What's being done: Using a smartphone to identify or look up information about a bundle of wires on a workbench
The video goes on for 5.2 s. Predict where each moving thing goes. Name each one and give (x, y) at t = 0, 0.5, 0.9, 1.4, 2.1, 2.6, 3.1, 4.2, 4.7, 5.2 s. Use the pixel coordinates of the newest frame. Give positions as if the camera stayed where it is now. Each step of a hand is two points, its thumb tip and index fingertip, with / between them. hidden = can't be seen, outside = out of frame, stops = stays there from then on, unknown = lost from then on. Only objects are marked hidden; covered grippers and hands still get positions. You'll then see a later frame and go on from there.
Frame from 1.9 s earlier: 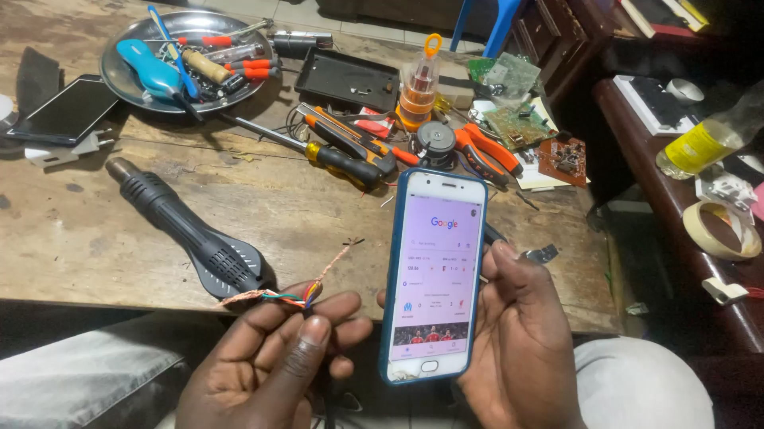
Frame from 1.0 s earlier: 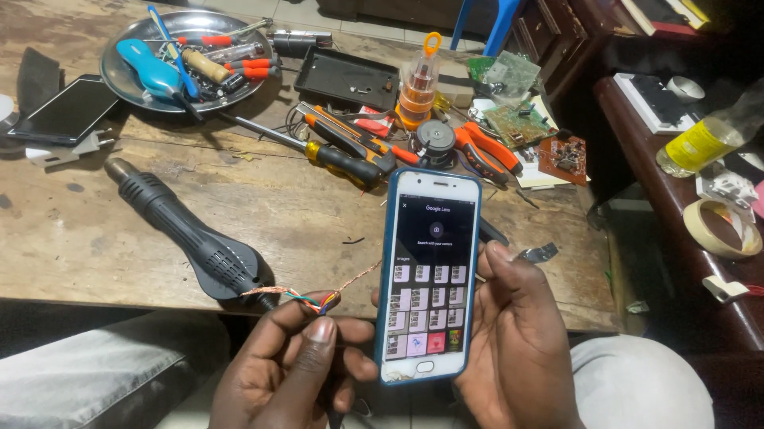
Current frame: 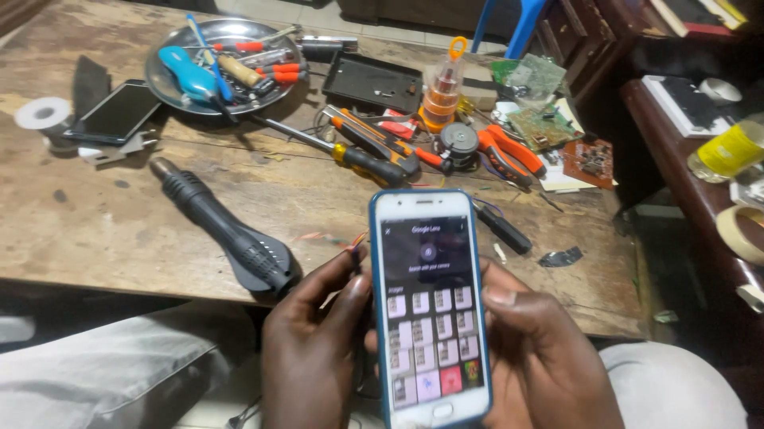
white smartphone in blue case: (430, 310) (389, 330) (389, 330) (385, 331) (389, 334) (422, 303) (401, 328) (397, 334) (393, 333) (365, 363)
bundle of multicolored wires: (355, 245) hidden hidden hidden hidden (329, 226) (321, 224) (345, 230) (324, 243) (360, 234)
left hand: (365, 278)/(363, 247) (370, 273)/(387, 282) (375, 270)/(383, 274) (370, 273)/(381, 266) (373, 281)/(374, 242) (342, 250)/(347, 226) (339, 250)/(340, 229) (369, 277)/(366, 241) (375, 279)/(376, 261) (345, 268)/(363, 257)
right hand: (490, 298)/(416, 249) (433, 324)/(388, 277) (423, 321)/(387, 278) (415, 327)/(384, 285) (417, 311)/(379, 289) (451, 288)/(417, 265) (424, 305)/(390, 279) (422, 321)/(385, 294) (417, 335)/(380, 295) (405, 397)/(366, 317)

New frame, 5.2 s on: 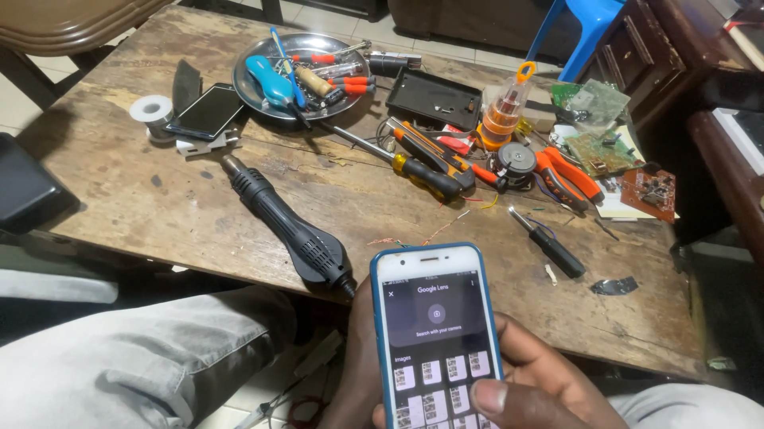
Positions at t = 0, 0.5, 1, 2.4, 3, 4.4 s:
white smartphone in blue case: (437, 357) (439, 353) (461, 356) (442, 343) (442, 340) (433, 340)
bundle of multicolored wires: (418, 241) (375, 240) (411, 244) hidden hidden hidden
left hand: (402, 271)/(418, 263) (406, 269)/(423, 256) (429, 280)/(424, 265) (418, 291)/(438, 284) (422, 282)/(437, 291) (441, 355)/(443, 293)
right hand: (481, 391)/(435, 317) (454, 420)/(438, 308) (481, 347)/(437, 305) (486, 321)/(439, 281) (474, 356)/(435, 301) (432, 403)/(435, 299)

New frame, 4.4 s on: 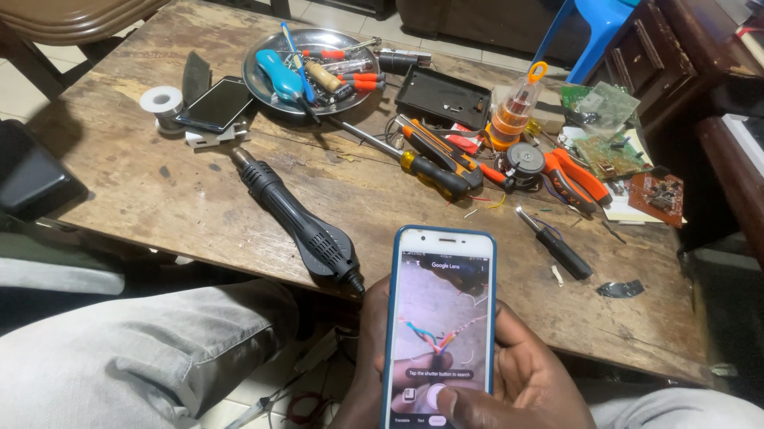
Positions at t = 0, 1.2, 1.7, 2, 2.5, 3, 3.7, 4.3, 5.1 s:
white smartphone in blue case: (441, 336) (441, 337) (441, 340) (442, 338) (447, 337) (462, 324) (468, 309) (482, 313) (485, 313)
bundle of multicolored wires: hidden hidden hidden hidden hidden (417, 240) (426, 251) (432, 257) (434, 262)
left hand: (448, 351)/(450, 290) (425, 300)/(442, 286) (424, 296)/(440, 287) (427, 298)/(440, 289) (441, 308)/(449, 281) (433, 281)/(440, 267) (434, 278)/(446, 267) (439, 289)/(448, 279) (438, 291)/(449, 280)
right hand: (439, 398)/(442, 296) (439, 397)/(440, 295) (443, 398)/(436, 298) (446, 398)/(438, 301) (463, 387)/(439, 298) (476, 375)/(452, 291) (391, 275)/(408, 198) (430, 244)/(438, 198) (453, 219)/(453, 201)

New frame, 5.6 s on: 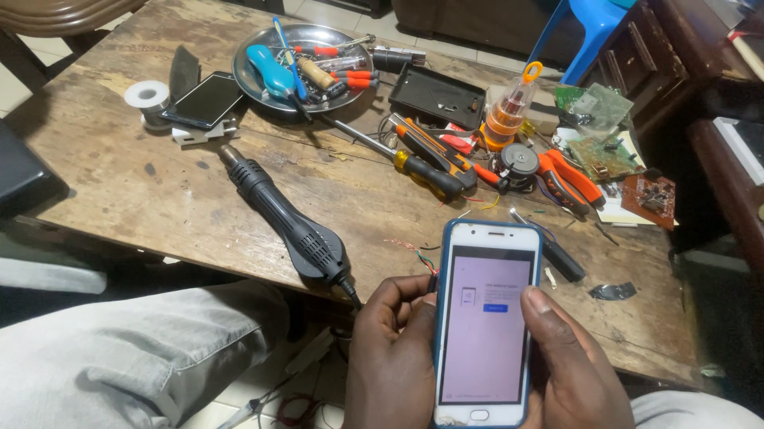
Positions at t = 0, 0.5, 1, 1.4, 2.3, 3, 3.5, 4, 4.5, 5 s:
white smartphone in blue case: hidden hidden hidden (496, 321) (500, 323) (524, 308) (538, 301) (557, 297) (547, 299) (521, 291)
bundle of multicolored wires: (431, 267) (431, 267) (429, 271) (429, 273) (434, 275) (435, 274) (448, 288) (444, 290) (419, 282) (418, 280)
left hand: (435, 297)/(447, 288) (434, 297)/(446, 290) (436, 302)/(445, 297) (436, 302)/(446, 297) (442, 304)/(452, 301) (429, 281)/(439, 272) (444, 293)/(447, 265) (440, 286)/(435, 287) (434, 288)/(422, 273) (431, 281)/(436, 290)
right hand: (465, 204)/(461, 198) (475, 194)/(465, 197) (494, 206)/(480, 214) (513, 208)/(492, 217) (553, 247)/(527, 253) (592, 280)/(574, 301) (600, 279)/(585, 302) (627, 277)/(619, 289) (584, 263)/(541, 252) (547, 264)/(511, 264)

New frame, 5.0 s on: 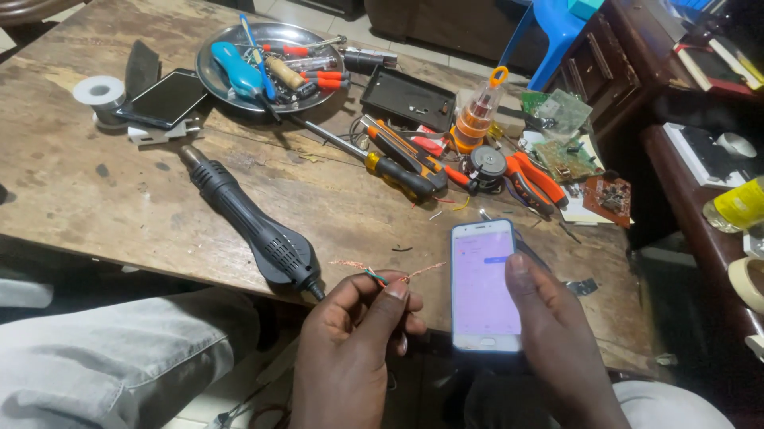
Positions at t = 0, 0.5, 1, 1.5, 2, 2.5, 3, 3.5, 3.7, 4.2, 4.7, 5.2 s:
white smartphone in blue case: (485, 286) (486, 287) (488, 289) (475, 266) stops
bundle of multicolored wires: (388, 280) (390, 282) (394, 288) (395, 294) (400, 296) (410, 305) (424, 309) (418, 303) (435, 310) (430, 316) (435, 312) (452, 321)
left hand: (401, 281)/(406, 290) (402, 283)/(406, 297) (408, 289)/(410, 299) (407, 294)/(412, 299) (412, 297)/(418, 300) (425, 310)/(431, 321) (437, 316)/(437, 322) (429, 305)/(432, 311) (446, 321)/(448, 327) (425, 319)/(427, 314) (431, 310)/(435, 303) (449, 324)/(454, 315)
right hand: (513, 261)/(480, 262) (512, 274)/(507, 256) (520, 287)/(504, 259) (503, 291)/(489, 264) (495, 296)/(488, 266) (457, 323)/(459, 297) (470, 310)/(459, 335) (444, 333)/(443, 306) (465, 316)/(462, 319) (449, 328)/(447, 349) (468, 328)/(468, 340) (461, 312)/(455, 317)

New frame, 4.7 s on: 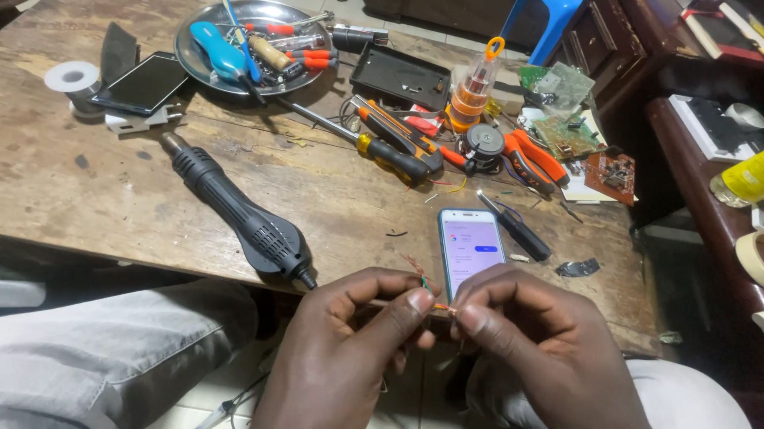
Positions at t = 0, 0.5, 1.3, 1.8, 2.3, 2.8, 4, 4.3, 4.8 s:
bundle of multicolored wires: (434, 300) (453, 309) (448, 294) (436, 294) (419, 305) (455, 336) (448, 326) (446, 326) (447, 335)
left hand: (430, 298)/(434, 290) (449, 312)/(454, 302) (442, 303)/(450, 295) (444, 310)/(440, 288) (425, 283)/(424, 306) (455, 320)/(461, 335) (435, 341)/(425, 335) (437, 329)/(451, 323) (442, 335)/(450, 325)
right hand: (469, 315)/(470, 328) (462, 300)/(455, 304) (465, 306)/(454, 286) (462, 313)/(458, 292) (444, 335)/(436, 318) (487, 310)/(469, 290) (460, 330)/(449, 332) (468, 324)/(463, 289) (454, 331)/(449, 321)

